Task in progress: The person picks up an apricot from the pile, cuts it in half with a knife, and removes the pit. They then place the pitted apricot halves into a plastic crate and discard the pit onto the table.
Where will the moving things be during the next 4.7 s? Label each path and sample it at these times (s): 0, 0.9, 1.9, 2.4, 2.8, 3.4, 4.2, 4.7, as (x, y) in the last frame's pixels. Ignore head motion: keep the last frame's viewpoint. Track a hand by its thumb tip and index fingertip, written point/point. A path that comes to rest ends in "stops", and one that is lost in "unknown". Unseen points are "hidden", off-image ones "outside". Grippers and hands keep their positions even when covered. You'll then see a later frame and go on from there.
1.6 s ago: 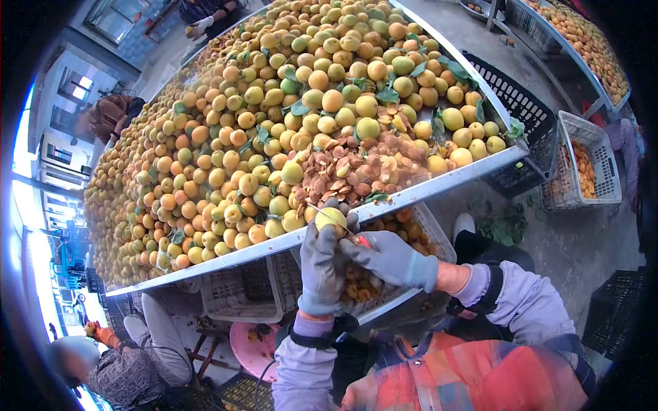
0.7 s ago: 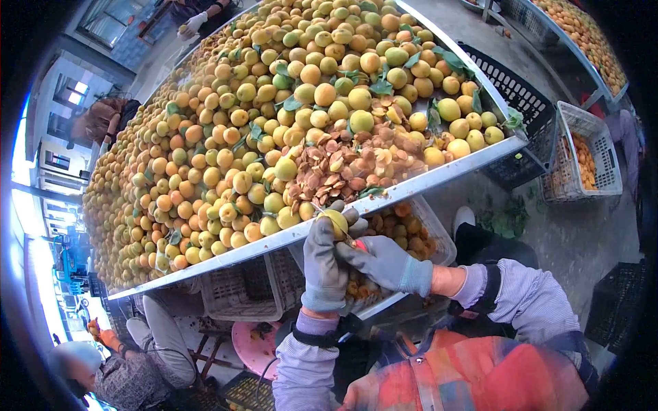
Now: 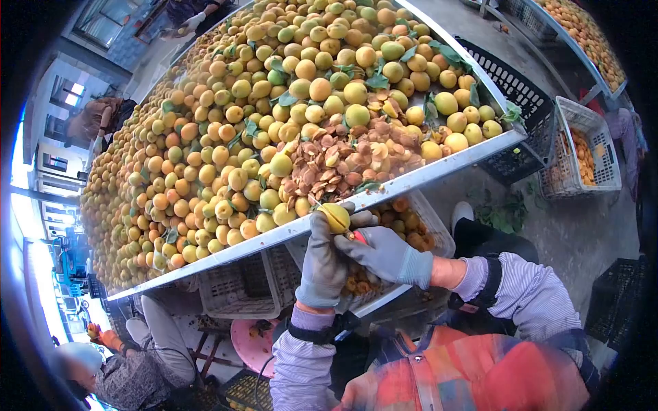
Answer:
red-handled knife with curved blade: (353, 235) (355, 231) (348, 198) (319, 216) (335, 221) (366, 164) (367, 167) (369, 169)
yellow-green apricot: (333, 218) (291, 214) (327, 220) (313, 241) (298, 231) (361, 261) stops
brown apricot pit: hidden hidden hidden hidden (302, 232) (361, 263) stops
left hand: (315, 215)/(352, 206) (283, 217)/(293, 197) (327, 225)/(329, 208) (302, 227)/(318, 210) (315, 234)/(277, 214) (335, 230)/(381, 242) (336, 233)/(369, 231) (333, 232)/(366, 232)
right hand: (337, 243)/(348, 257) (343, 248)/(349, 252) (328, 198)/(343, 214) (309, 224)/(330, 222) (313, 231)/(326, 240) (344, 167)/(340, 214) (347, 168)/(355, 208) (347, 167)/(349, 203)

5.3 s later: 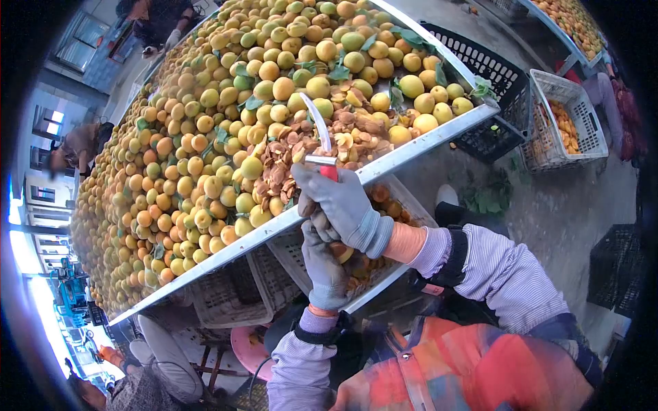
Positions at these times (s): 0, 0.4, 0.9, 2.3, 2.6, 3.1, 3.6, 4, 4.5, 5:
red-handled knife with curved blade: (327, 166) (337, 156) (345, 148) (300, 238) (311, 149) (313, 146) (339, 127) (336, 136) (330, 155) (330, 159)
yellow-green apricot: (342, 251) (345, 249) (336, 243) hidden (317, 252) hidden hidden hidden hidden hidden
yellow-orange apricot: hidden hidden hidden hidden hidden (208, 186) (86, 200) hidden hidden hidden
left hand: (325, 229)/(318, 208) (337, 239)/(325, 218) (320, 236)/(317, 222) (272, 223)/(306, 217) (322, 246)/(319, 233) (215, 200)/(204, 175) (85, 247)/(82, 183) unknown
right hand: (302, 163)/(306, 192) (313, 157)/(315, 184) (319, 145)/(319, 175) (301, 247)/(294, 229) (292, 164)/(297, 142) (293, 157)/(298, 168) (327, 126)/(311, 143) (322, 140)/(306, 154) (328, 158)/(308, 172) (314, 161)/(311, 184)

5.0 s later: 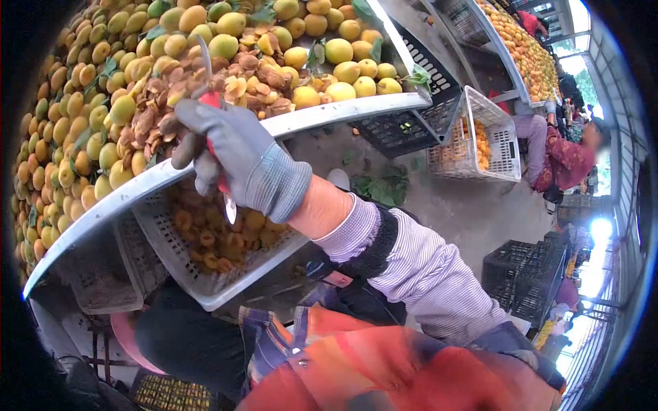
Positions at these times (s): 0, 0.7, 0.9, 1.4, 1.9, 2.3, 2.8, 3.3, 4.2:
red-handled knife with curved blade: (211, 103) (197, 113) (197, 114) (196, 120) (186, 114) (166, 110) (154, 170) (154, 159) (162, 185)
yellow-orange apricot: hidden hidden hidden hidden hidden (81, 147) (102, 168) (103, 162) (113, 154)
right hand: (188, 101)/(178, 135) (182, 108)/(170, 149) (174, 119)/(166, 152) (174, 123)/(164, 157) (166, 118)/(173, 144) (145, 119)/(151, 169) (132, 184)/(153, 214) (139, 173)/(152, 214) (144, 204)/(163, 219)

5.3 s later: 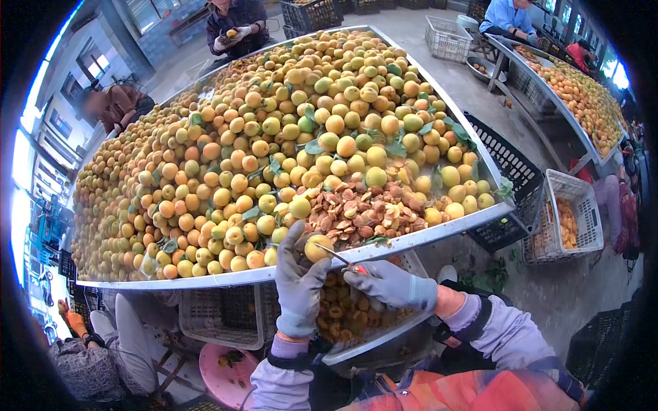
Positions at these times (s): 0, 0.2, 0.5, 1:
left hand: (330, 260)/(301, 226) (332, 261)/(299, 225) (330, 259)/(297, 224) (318, 254)/(327, 234)

